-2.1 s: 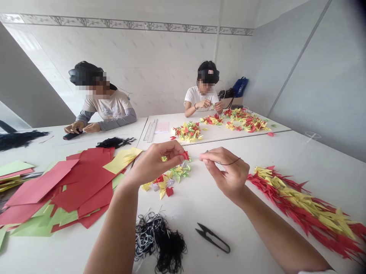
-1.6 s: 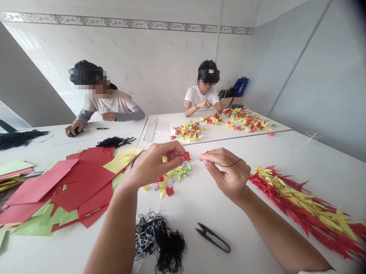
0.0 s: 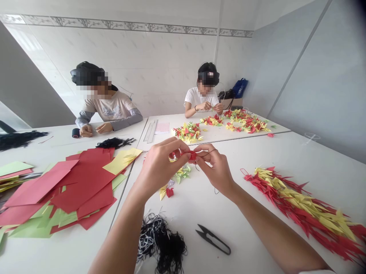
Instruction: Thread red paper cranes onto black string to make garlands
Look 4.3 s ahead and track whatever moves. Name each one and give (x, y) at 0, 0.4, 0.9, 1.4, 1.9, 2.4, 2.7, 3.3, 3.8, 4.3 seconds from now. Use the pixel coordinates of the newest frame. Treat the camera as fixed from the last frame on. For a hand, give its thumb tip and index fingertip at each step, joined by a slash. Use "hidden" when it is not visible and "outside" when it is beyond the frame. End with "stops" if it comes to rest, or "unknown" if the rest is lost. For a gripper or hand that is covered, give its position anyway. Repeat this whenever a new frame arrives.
black string with needle: (210, 152) (212, 156) (208, 152) (156, 143) (167, 149) (173, 149) (200, 169) (192, 182) (195, 180) (194, 183)
red paper crane: (193, 157) (196, 159) (195, 156) (199, 151) (204, 157) (209, 156) (210, 158) (214, 162) stops
red paper crane: (170, 193) (170, 193) (170, 193) (170, 193) (170, 193) (170, 193) (170, 193) (180, 187) (187, 183) (190, 172)
left hand: (188, 154)/(189, 158) (191, 155)/(193, 161) (181, 147)/(183, 153) (95, 120)/(115, 122) (116, 118)/(123, 130) (116, 119)/(115, 128) (179, 140)/(177, 143) (179, 183)/(182, 174) (189, 182)/(190, 183) (190, 172)/(189, 170)
right hand: (195, 157)/(195, 153) (198, 160)/(194, 157) (199, 157)/(198, 157) (201, 151)/(201, 152) (205, 155)/(206, 156) (211, 156)/(211, 156) (211, 156)/(210, 153) (202, 161)/(198, 164) (203, 164)/(203, 165) (202, 170)/(197, 172)

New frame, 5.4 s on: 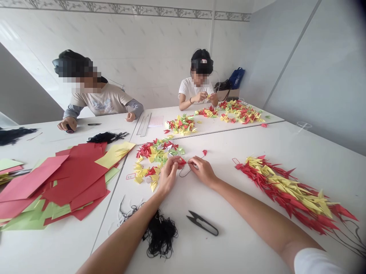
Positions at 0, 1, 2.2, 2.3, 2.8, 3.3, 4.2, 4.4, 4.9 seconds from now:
black string with needle: (184, 174) (185, 174) (185, 178) (185, 176) (184, 182) (184, 181) (188, 175) stops
red paper crane: (181, 162) (186, 164) (201, 153) stops
red paper crane: hidden hidden hidden hidden hidden (147, 154) (180, 162) stops
left hand: (178, 162)/(181, 158) (180, 165)/(180, 167) (186, 164)/(185, 169) (186, 164)/(184, 170) (163, 166)/(164, 166) (149, 160)/(149, 162) (176, 165)/(177, 167) stops

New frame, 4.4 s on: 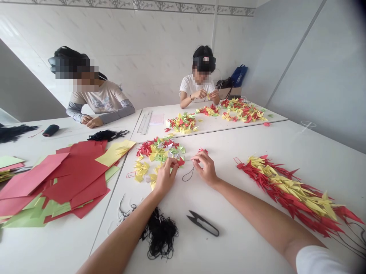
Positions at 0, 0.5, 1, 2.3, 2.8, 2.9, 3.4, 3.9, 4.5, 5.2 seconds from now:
black string with needle: (188, 174) (188, 175) (188, 175) (188, 176) (187, 177) (187, 177) (186, 177) (168, 154) (188, 156) (187, 167)
red paper crane: (181, 161) (181, 162) (181, 162) (184, 161) (184, 164) (184, 164) (185, 166) (189, 158) stops
red paper crane: hidden hidden hidden hidden (174, 169) (174, 169) (161, 163) (143, 154) (178, 141) (185, 149)
left hand: (177, 164)/(177, 166) (176, 164)/(177, 166) (176, 165)/(177, 166) (177, 165)/(176, 162) (179, 166)/(182, 165) (179, 166)/(183, 165) (181, 167)/(183, 168) (152, 147)/(153, 150) (182, 138)/(184, 141) (186, 153)/(194, 144)
right hand: (194, 160)/(190, 161) (194, 160)/(190, 162) (194, 161)/(190, 162) (189, 164)/(188, 166) (188, 165)/(185, 164) (189, 166)/(186, 162) (185, 170)/(183, 163) (190, 161)/(190, 158) (196, 155)/(196, 148) (197, 156)/(195, 159)

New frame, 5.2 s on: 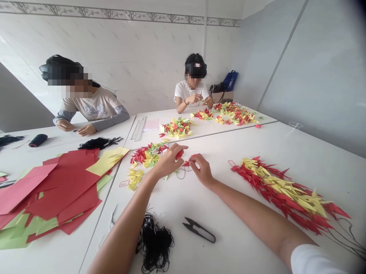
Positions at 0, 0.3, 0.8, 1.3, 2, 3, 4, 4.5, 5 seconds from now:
left hand: (180, 159)/(189, 149) (185, 153)/(187, 151) (181, 157)/(183, 160) (180, 158)/(181, 162) (179, 158)/(181, 163) (176, 158)/(177, 163) (176, 158)/(176, 163) (175, 158)/(175, 163) (178, 159)/(182, 161)

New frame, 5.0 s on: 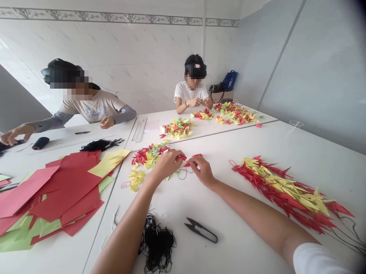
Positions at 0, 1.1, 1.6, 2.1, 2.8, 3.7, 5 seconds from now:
left hand: (178, 159)/(183, 162) (182, 157)/(184, 156) (186, 152)/(185, 158) (185, 155)/(183, 155) (186, 156)/(183, 156) (185, 155)/(184, 156) (186, 158)/(187, 157)

